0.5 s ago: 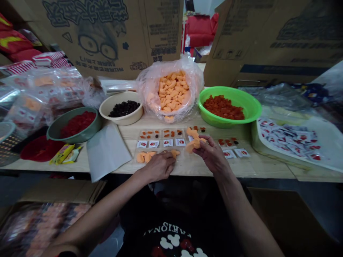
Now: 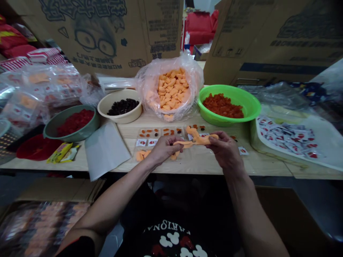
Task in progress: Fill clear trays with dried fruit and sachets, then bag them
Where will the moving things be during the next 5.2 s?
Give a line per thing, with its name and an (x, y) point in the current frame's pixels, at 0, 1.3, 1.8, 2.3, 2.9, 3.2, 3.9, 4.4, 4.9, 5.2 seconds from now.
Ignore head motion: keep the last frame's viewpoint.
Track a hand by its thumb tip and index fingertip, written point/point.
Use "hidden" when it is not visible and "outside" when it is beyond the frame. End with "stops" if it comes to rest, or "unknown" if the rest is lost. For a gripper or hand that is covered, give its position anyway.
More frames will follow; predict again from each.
handful of orange fruit pieces: (197, 138) (200, 146) (204, 146) (205, 149) (201, 145) stops
orange fruit piece: hidden hidden (190, 131) (190, 131) (192, 129) (190, 125) (207, 132) (239, 164) (233, 163) (233, 163)
left hand: (181, 145)/(182, 143) (191, 136)/(199, 138) (201, 146)/(201, 142) (199, 152)/(199, 153) (187, 130)/(194, 128) (188, 127)/(192, 123) (209, 133)/(209, 127) (234, 164)/(234, 167) (186, 114)/(189, 112) (173, 106)/(174, 104)
right hand: (214, 137)/(218, 134) (206, 151)/(205, 153) (208, 153)/(206, 149) (210, 158)/(205, 155) (235, 164)/(233, 156) (214, 158)/(210, 147) (249, 162)/(251, 151) (250, 171)/(252, 162) (237, 167)/(233, 161) (247, 166)/(241, 160)

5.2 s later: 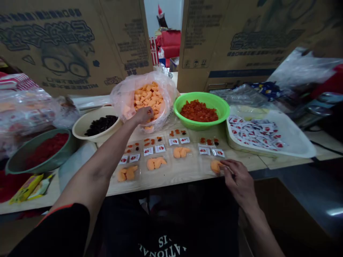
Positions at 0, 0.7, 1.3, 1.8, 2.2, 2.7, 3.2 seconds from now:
right hand: (225, 167)/(220, 161) (228, 167)/(223, 162) (221, 171)/(220, 161) (202, 169)/(196, 156) (188, 162)/(182, 155) (186, 167)/(185, 154) (152, 159)/(152, 146)

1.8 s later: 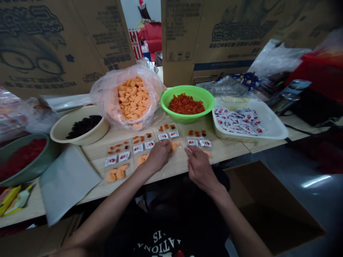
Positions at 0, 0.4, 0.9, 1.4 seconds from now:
left hand: (168, 152)/(175, 151) (169, 153)/(173, 149) (147, 173)/(147, 159) (130, 168)/(129, 154)
right hand: (191, 160)/(184, 149) (177, 156)/(172, 150) (176, 161)/(175, 148) (141, 157)/(141, 144)

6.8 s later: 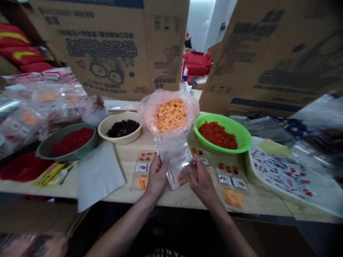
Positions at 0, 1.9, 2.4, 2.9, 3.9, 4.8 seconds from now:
stack of clear plastic lids: (174, 157) (184, 174) (172, 183) (181, 168) (200, 185) hidden
left hand: (169, 159)/(169, 154) (154, 170)/(153, 165) (173, 177)/(173, 177) (172, 167)/(167, 159) (204, 180)/(201, 180) (218, 171)/(214, 169)
right hand: (185, 168)/(186, 159) (178, 175)/(184, 153) (174, 179)/(164, 172) (177, 169)/(186, 151) (200, 181)/(191, 168) unknown

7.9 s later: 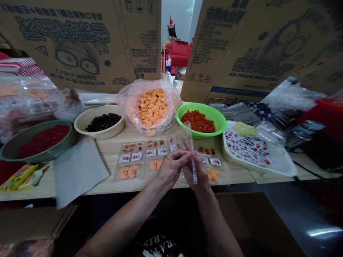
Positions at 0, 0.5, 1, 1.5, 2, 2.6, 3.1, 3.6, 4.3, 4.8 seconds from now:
stack of clear plastic lids: (190, 153) (225, 130) (250, 114) hidden hidden hidden hidden hidden hidden hidden
clear plastic lid: hidden (185, 148) (199, 154) (205, 157) (207, 161) (211, 160) stops
clear plastic packaging bag: hidden hidden hidden hidden hidden hidden (77, 165) (73, 167) (74, 168) (103, 171)
left hand: (193, 156)/(191, 155) (186, 146)/(184, 150) (204, 155)/(198, 158) (209, 161)/(204, 161) (199, 169)/(199, 160) (142, 174)/(140, 157) (102, 178)/(100, 171) (90, 171)/(93, 176) (74, 187)/(81, 175) (95, 175)/(101, 166)

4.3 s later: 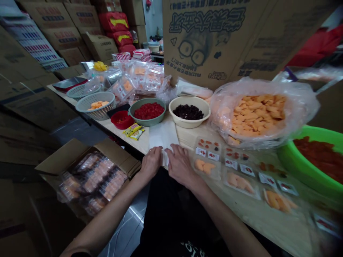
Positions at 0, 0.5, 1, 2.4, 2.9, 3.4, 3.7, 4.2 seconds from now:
clear compartment tray with fruit and sachets: (207, 157) (202, 156) (192, 151) (204, 179) (200, 172) (201, 155) (204, 146) (203, 147)
clear compartment tray with fruit and sachets: (240, 171) (240, 171) (240, 171) (240, 171) (240, 171) (240, 171) (240, 171) (230, 170)
clear plastic packaging bag: (163, 141) (181, 156) (176, 149) (202, 176) (199, 171) (201, 157) (204, 148) (202, 149)
handful of orange fruit pieces: (240, 183) (240, 183) (240, 183) (240, 183) (240, 183) (240, 183) (240, 183) (232, 183)
left hand: (158, 156)/(164, 150) (175, 156)/(181, 151) (177, 154)/(179, 154) (182, 181)/(207, 171) (198, 198)/(202, 187) (194, 170)/(200, 167) (207, 174)/(215, 169) (222, 192)/(227, 186)
right hand: (172, 161)/(167, 150) (211, 155)/(217, 150) (196, 145)/(199, 146) (216, 167)/(216, 157) (205, 165)/(203, 162) (204, 193)/(192, 188) (255, 182)/(248, 174) (238, 171)/(241, 168)

